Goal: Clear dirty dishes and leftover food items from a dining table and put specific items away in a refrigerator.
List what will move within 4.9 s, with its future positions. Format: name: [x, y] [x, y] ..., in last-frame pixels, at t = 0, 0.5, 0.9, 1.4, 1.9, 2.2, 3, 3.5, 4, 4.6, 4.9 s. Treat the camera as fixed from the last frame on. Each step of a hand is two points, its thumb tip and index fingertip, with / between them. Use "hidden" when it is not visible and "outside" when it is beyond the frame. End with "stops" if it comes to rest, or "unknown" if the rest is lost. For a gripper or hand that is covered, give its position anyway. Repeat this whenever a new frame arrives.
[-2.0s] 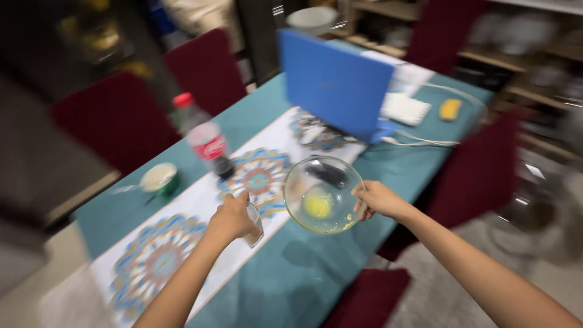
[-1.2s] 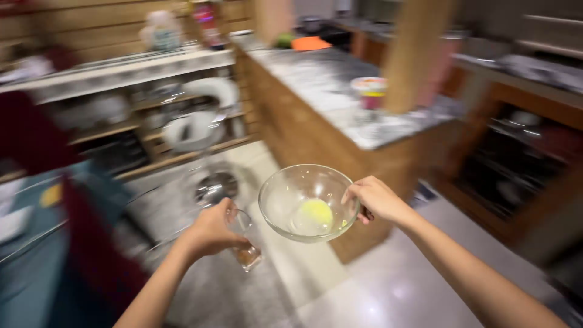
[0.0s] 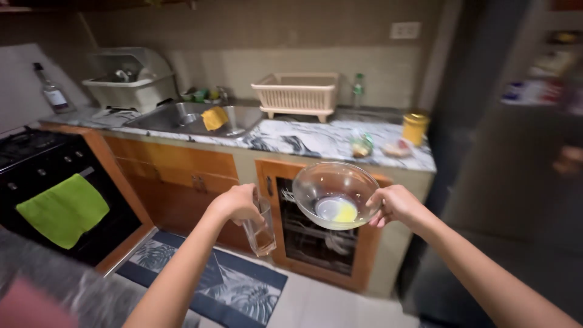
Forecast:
clear glass bowl: [336, 195] [278, 130] [249, 106] [240, 111] [242, 121] [243, 123] [243, 134] [243, 146] [244, 154] [236, 141] [236, 141]
clear drinking glass: [260, 228] [228, 158] [200, 124] [209, 120] [214, 121] [214, 118] [227, 125] [233, 131] [234, 134] [229, 118] hidden
left hand: [262, 224]/[255, 201] [228, 163]/[219, 146] [201, 130]/[194, 114] [209, 124]/[207, 112] [214, 126]/[219, 118] [215, 123]/[222, 115] [228, 131]/[237, 124] [235, 132]/[242, 128] [237, 135]/[243, 131] [224, 134]/[236, 132] [234, 127]/[245, 128]
right hand: [375, 198]/[369, 206] [301, 136]/[299, 142] [265, 119]/[261, 123] [254, 120]/[253, 122] [250, 131]/[249, 133] [254, 128]/[252, 130] [258, 128]/[261, 130] [254, 138]/[256, 140] [255, 146]/[257, 148] [249, 133]/[253, 134] [248, 120]/[254, 118]

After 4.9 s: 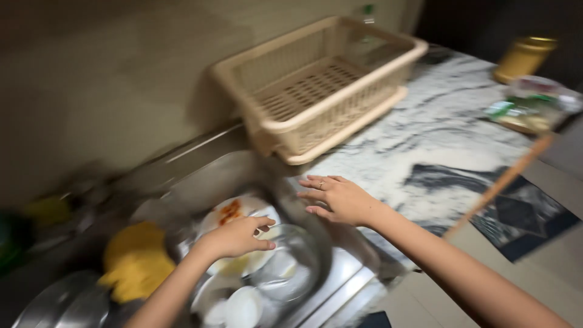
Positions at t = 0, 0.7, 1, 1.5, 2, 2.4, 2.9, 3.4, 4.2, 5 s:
left hand: [273, 247]/[272, 224] outside outside outside unknown
right hand: [309, 211]/[301, 195] outside outside outside unknown

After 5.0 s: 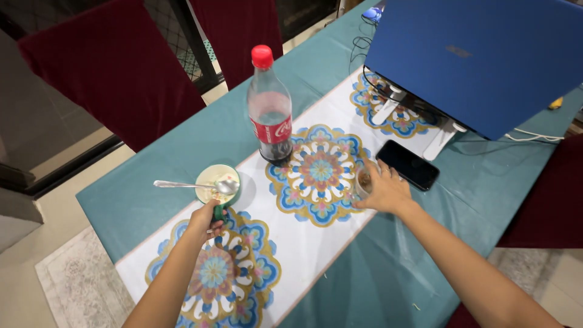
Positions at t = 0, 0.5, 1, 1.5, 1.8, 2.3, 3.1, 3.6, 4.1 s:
green mug: [219, 187] [257, 215] [266, 232] [270, 231] [275, 230] [275, 230] [282, 216] [374, 255] outside
metal spoon: [196, 186] [242, 206] [254, 222] [259, 220] [262, 218] [262, 218] [269, 207] [378, 237] outside
small clear plastic food tub: [366, 181] [353, 188] [344, 206] [332, 242] [332, 242] [335, 246] [363, 255] outside outside
clear plastic lid: hidden hidden hidden [345, 201] [350, 211] [371, 199] [360, 276] outside outside
left hand: [218, 200]/[223, 212] [246, 227]/[247, 239] [249, 243]/[250, 256] [259, 240]/[258, 253] [265, 252]/[250, 266] [318, 247]/[314, 257] [280, 230]/[279, 236] [347, 257]/[345, 256] outside
right hand: [354, 208]/[366, 157] [355, 214]/[343, 168] [347, 229]/[334, 182] [349, 196]/[352, 185] [358, 200]/[362, 198] [387, 187]/[380, 183] [380, 233]/[365, 249] outside unknown

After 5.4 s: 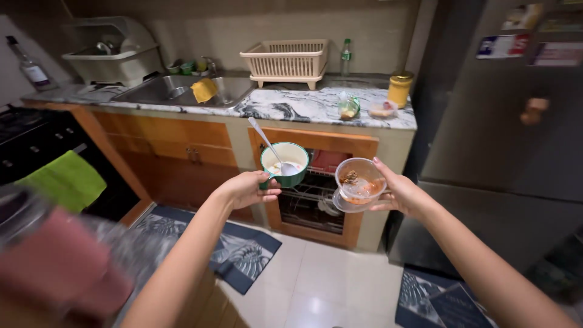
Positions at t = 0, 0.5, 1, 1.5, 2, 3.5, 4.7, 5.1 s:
green mug: [285, 165] [274, 115] [264, 102] [262, 110] [258, 100] stops
metal spoon: [273, 149] [263, 102] [256, 89] [255, 98] [251, 87] stops
small clear plastic food tub: [360, 180] [310, 119] [290, 103] [282, 99] stops
clear plastic lid: [351, 200] [308, 134] [290, 115] hidden hidden hidden hidden hidden
left hand: [266, 174]/[274, 178] [264, 126]/[268, 129] [255, 111]/[258, 114] [254, 120]/[255, 123] [244, 131]/[247, 135] unknown
right hand: [379, 162]/[368, 185] [318, 106]/[315, 120] [295, 93]/[294, 105] [286, 96]/[289, 98] [258, 107]/[257, 114] unknown

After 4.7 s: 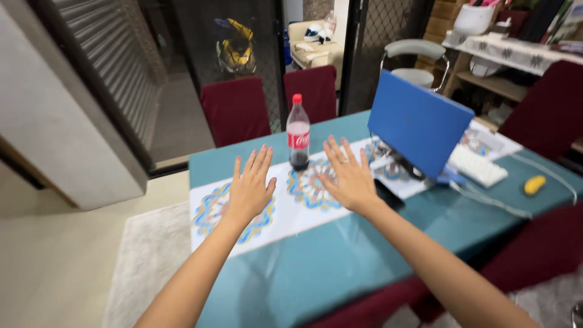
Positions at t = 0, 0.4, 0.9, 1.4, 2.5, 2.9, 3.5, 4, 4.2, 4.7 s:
Coca-Cola bottle: [298, 133] [298, 133] [297, 135] [323, 149] hidden hidden hidden hidden hidden hidden
left hand: [274, 180]/[268, 148] [274, 145]/[266, 124] [272, 154]/[264, 138] [324, 149]/[312, 126] unknown
right hand: [320, 179]/[325, 145] [301, 129]/[307, 104] [291, 118]/[296, 112] [327, 109]/[329, 103] unknown

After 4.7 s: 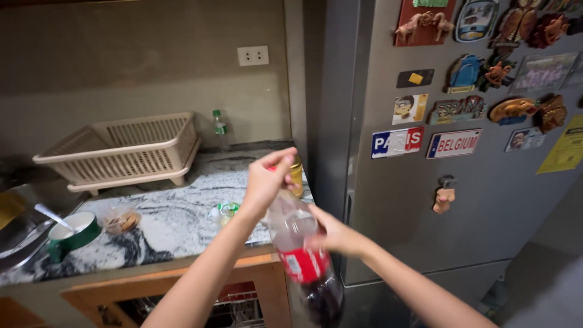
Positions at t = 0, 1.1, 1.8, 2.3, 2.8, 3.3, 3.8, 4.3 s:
Coca-Cola bottle: [302, 250] [266, 207] [237, 215] [313, 168] [407, 168] [397, 97] [383, 87] [364, 96]
upper refrigerator door: [465, 141] [460, 147] [465, 155] [519, 160] outside stops
left hand: [292, 157]/[296, 150] [282, 142]/[287, 135] [254, 150]/[259, 143] [365, 124]/[350, 143] [492, 148]/[464, 151] [468, 127]/[446, 125] [412, 105]/[414, 94] [369, 123]/[379, 112]
right hand: [302, 244]/[292, 209] [330, 207]/[341, 201] [337, 199]/[345, 199] [377, 222]/[397, 211] [451, 169]/[463, 162] [438, 133]/[443, 122] [423, 125]/[423, 113] [415, 138]/[420, 123]

